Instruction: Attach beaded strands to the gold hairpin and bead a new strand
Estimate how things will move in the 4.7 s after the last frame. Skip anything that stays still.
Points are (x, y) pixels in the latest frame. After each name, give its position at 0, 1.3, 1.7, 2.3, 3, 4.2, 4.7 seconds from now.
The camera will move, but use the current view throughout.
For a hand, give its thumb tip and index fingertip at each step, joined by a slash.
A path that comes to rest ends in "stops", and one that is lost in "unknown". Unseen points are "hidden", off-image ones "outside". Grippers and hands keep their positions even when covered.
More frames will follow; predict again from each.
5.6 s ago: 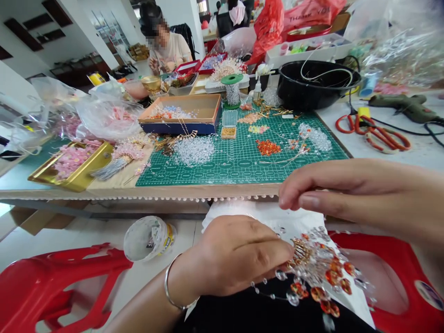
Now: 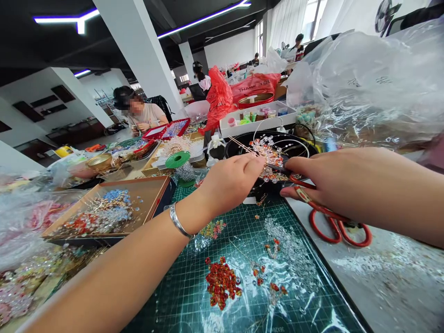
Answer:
gold fan-shaped beaded hairpin: (266, 157) (263, 236) hidden hidden hidden hidden hidden
red-handled cutting pliers: (305, 192) hidden outside stops
left hand: (255, 172)/(262, 159) (228, 216)/(220, 239) unknown

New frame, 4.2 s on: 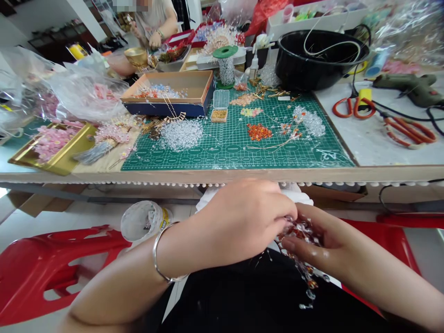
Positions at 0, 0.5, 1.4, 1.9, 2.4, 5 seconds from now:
gold fan-shaped beaded hairpin: (295, 236) (282, 229) (294, 233) (291, 225) (293, 226) (306, 249)
left hand: (292, 221)/(293, 228) (275, 205)/(270, 208) (280, 205)/(283, 213) (274, 206)/(277, 208) (271, 218)/(278, 221) (286, 234)/(274, 246)
right hand: (279, 238)/(268, 217) (285, 241)/(274, 216) (286, 243)/(280, 209) (293, 236)/(294, 211) (298, 240)/(302, 214) unknown

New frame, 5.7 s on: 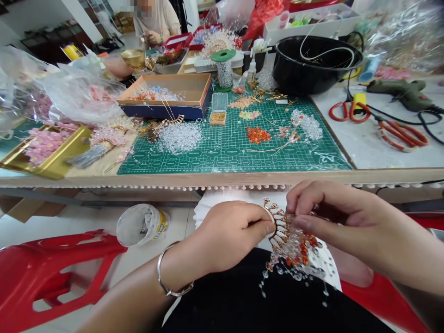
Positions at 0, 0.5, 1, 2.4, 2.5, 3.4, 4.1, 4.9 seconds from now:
gold fan-shaped beaded hairpin: (286, 237) (284, 230) (263, 215) (258, 202) (261, 189) (309, 170) (283, 119) (365, 78)
beaded wire strand: (291, 138) (291, 138) (292, 131) (347, 224) (336, 242) (287, 235) (332, 228) (363, 141)
left hand: (276, 225)/(268, 239) (270, 219)/(266, 233) (247, 208)/(244, 219) (254, 206)/(250, 211) (259, 203)/(257, 202) (307, 184)/(298, 189) (296, 144)/(283, 142) (390, 118)/(345, 115)
right hand: (291, 218)/(300, 223) (283, 218)/(295, 221) (306, 124)/(298, 131) (345, 215)/(338, 217) (333, 237)/(326, 238) (296, 237)/(278, 226) (331, 214)/(332, 226) (378, 122)/(346, 136)

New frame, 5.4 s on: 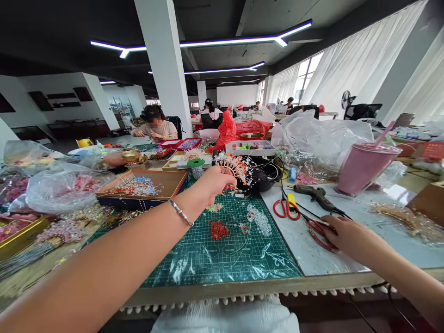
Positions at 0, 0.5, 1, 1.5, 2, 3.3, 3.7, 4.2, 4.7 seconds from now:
gold fan-shaped beaded hairpin: (234, 169) (243, 160) (245, 161) (244, 162) (240, 170) (238, 266) (221, 305) (205, 290) (208, 293)
red-handled cutting pliers: (321, 232) (318, 200) (287, 170) (284, 167) (313, 220) (313, 236) stops
beaded wire strand: hidden hidden hidden hidden hidden (260, 301) outside outside outside
left hand: (238, 184)/(232, 178) (241, 170)/(236, 164) (242, 170)/(240, 165) (240, 171)/(238, 164) (242, 181)/(236, 180) (242, 290)/(232, 282) outside/(222, 325) outside/(204, 312) outside/(208, 311)
right hand: (320, 223)/(324, 220) (311, 200)/(310, 190) (273, 176)/(288, 171) (271, 169)/(286, 171) (301, 201)/(308, 204) (263, 295)/(263, 300) outside outside outside

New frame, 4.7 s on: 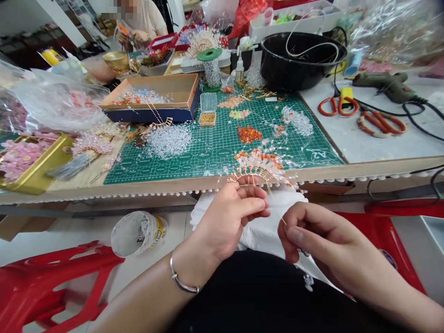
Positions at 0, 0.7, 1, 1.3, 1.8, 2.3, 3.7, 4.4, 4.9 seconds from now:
gold fan-shaped beaded hairpin: (257, 169) (253, 162) (252, 161) (249, 159) (261, 156) (275, 173) (249, 161) (261, 172) (266, 176)
beaded wire strand: (302, 259) (296, 255) (299, 251) (299, 244) (303, 250) (300, 250) (291, 256) (308, 240) (314, 250)
left hand: (269, 203)/(256, 183) (270, 196)/(258, 181) (269, 192)/(256, 179) (267, 189)/(251, 173) (282, 194)/(266, 176) (294, 209)/(273, 189) (267, 185)/(256, 180) (283, 202)/(268, 191) (265, 200)/(262, 193)
right hand: (284, 227)/(292, 243) (278, 223)/(284, 234) (284, 220)/(288, 233) (288, 213)/(289, 228) (281, 226)/(283, 245) (285, 217)/(286, 237) (284, 239)/(288, 249) (293, 216)/(291, 227) (302, 231)/(299, 240)

